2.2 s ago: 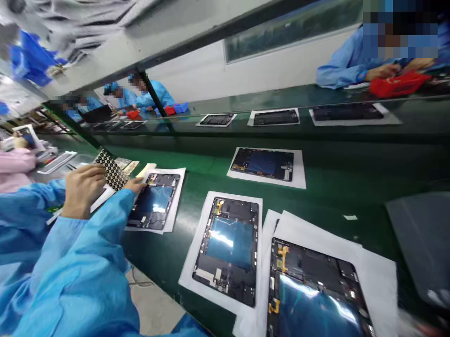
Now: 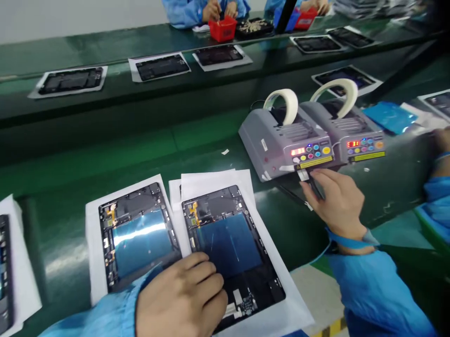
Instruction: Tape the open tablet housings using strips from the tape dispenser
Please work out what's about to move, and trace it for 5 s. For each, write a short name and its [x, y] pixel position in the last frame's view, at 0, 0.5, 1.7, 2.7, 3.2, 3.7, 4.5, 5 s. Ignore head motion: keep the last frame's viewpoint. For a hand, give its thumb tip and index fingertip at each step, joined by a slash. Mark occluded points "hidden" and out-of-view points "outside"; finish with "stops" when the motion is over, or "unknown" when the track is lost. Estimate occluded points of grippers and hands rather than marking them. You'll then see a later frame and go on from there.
white tape strip: [303, 174] hidden hidden hidden [194, 208] stops
white tape strip: hidden hidden hidden hidden [305, 177] [238, 252] [213, 250] [210, 249]
left hand: [226, 306]/[221, 305] [207, 257]/[205, 258] [200, 225]/[194, 216] [200, 226]/[196, 214] [193, 220]/[196, 209] [199, 226]/[197, 218] [200, 244]/[203, 227] [196, 241]/[202, 228]

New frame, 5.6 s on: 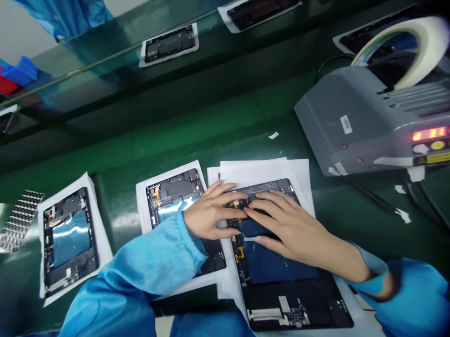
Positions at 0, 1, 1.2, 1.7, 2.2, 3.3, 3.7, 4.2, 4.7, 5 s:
white tape strip: [252, 239] [237, 219] [237, 218] hidden hidden hidden hidden hidden hidden hidden
white tape strip: hidden hidden hidden hidden hidden [427, 201] [296, 220] [293, 225] [292, 218] [286, 215]
right hand: [255, 234]/[245, 212] [258, 220]/[243, 219] [259, 218]/[244, 219] [256, 217]/[247, 218] [262, 223]/[249, 220] [393, 221]/[394, 214] [302, 214]/[299, 200] [297, 222]/[296, 202] [297, 216]/[291, 197] [288, 215]/[281, 192]

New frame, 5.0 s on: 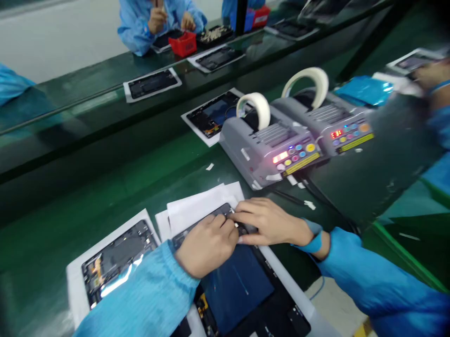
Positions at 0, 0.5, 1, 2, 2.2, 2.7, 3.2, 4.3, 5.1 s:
white tape strip: [239, 240] [245, 240] [246, 238] [254, 270] [255, 260] [247, 251] [246, 253] [250, 256] [237, 228]
left hand: [234, 233]/[233, 233] [223, 234]/[226, 229] [225, 234]/[225, 235] [243, 237]/[236, 245] [240, 231]/[236, 241] [239, 229]/[241, 234] [229, 229]/[232, 234] [234, 238]/[234, 231] [234, 238]/[235, 231]
right hand: [239, 240]/[231, 218] [247, 244]/[238, 213] [248, 251]/[239, 219] [257, 261]/[257, 247] [259, 253]/[257, 241] [249, 244]/[240, 222] [246, 249]/[236, 224] [250, 249]/[238, 228] [243, 230]/[236, 227]

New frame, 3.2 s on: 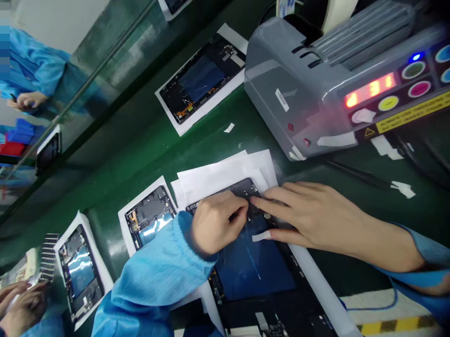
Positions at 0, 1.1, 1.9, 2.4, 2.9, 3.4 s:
white tape strip: [261, 236] [266, 240] [254, 206] [252, 207] [251, 209] [250, 210]
left hand: [243, 206]/[248, 212] [248, 217]/[251, 209] [249, 216]/[252, 208] [248, 215]/[252, 208] [252, 217]/[253, 210] [186, 187]/[185, 189]
right hand: [262, 232]/[254, 201] [268, 233]/[256, 206] [262, 210]/[252, 205] [264, 209]/[256, 205] [272, 220]/[263, 215] [263, 234]/[254, 217]

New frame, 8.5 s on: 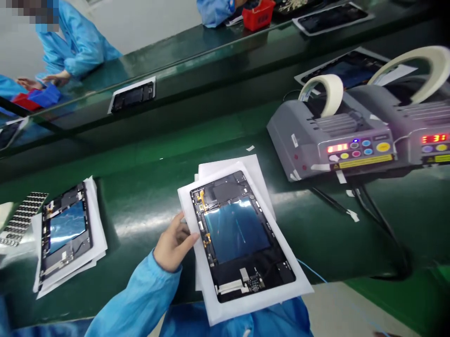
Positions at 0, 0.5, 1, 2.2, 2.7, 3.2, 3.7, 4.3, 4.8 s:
white tape strip: [341, 177] [272, 189] [217, 199] [201, 196] stops
white tape strip: hidden hidden hidden hidden [348, 180] [226, 234] [212, 229] [215, 228] [214, 219]
left hand: [195, 232]/[187, 211] [193, 218]/[184, 197] [201, 220]/[201, 201] [207, 223]/[210, 198] [200, 215]/[207, 193] [200, 220]/[204, 208] [209, 235]/[211, 212] [206, 238]/[209, 212] [210, 231]/[214, 210]

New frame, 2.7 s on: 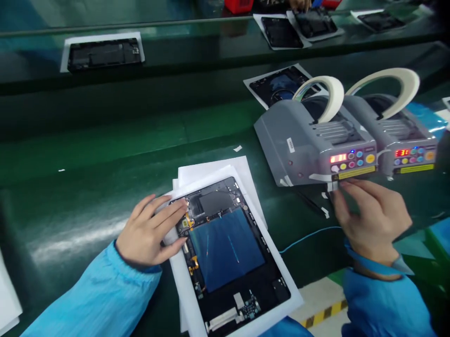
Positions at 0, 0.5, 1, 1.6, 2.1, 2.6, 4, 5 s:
white tape strip: [332, 186] [217, 257] [200, 253] [203, 250] [207, 245] [198, 232] [194, 228] [194, 226]
left hand: [181, 234]/[190, 206] [184, 244]/[187, 226] [196, 261]/[196, 229] [193, 266]/[193, 229] [196, 253]/[199, 225] [199, 253]/[202, 226] [199, 253]/[202, 224] [195, 254]/[197, 232]
right hand: [333, 197]/[343, 177] [225, 252]/[211, 233] [208, 242]/[196, 221] [208, 241]/[197, 216] [214, 232]/[198, 225] [224, 236]/[201, 237] [214, 233]/[200, 232] [211, 228]/[200, 222]

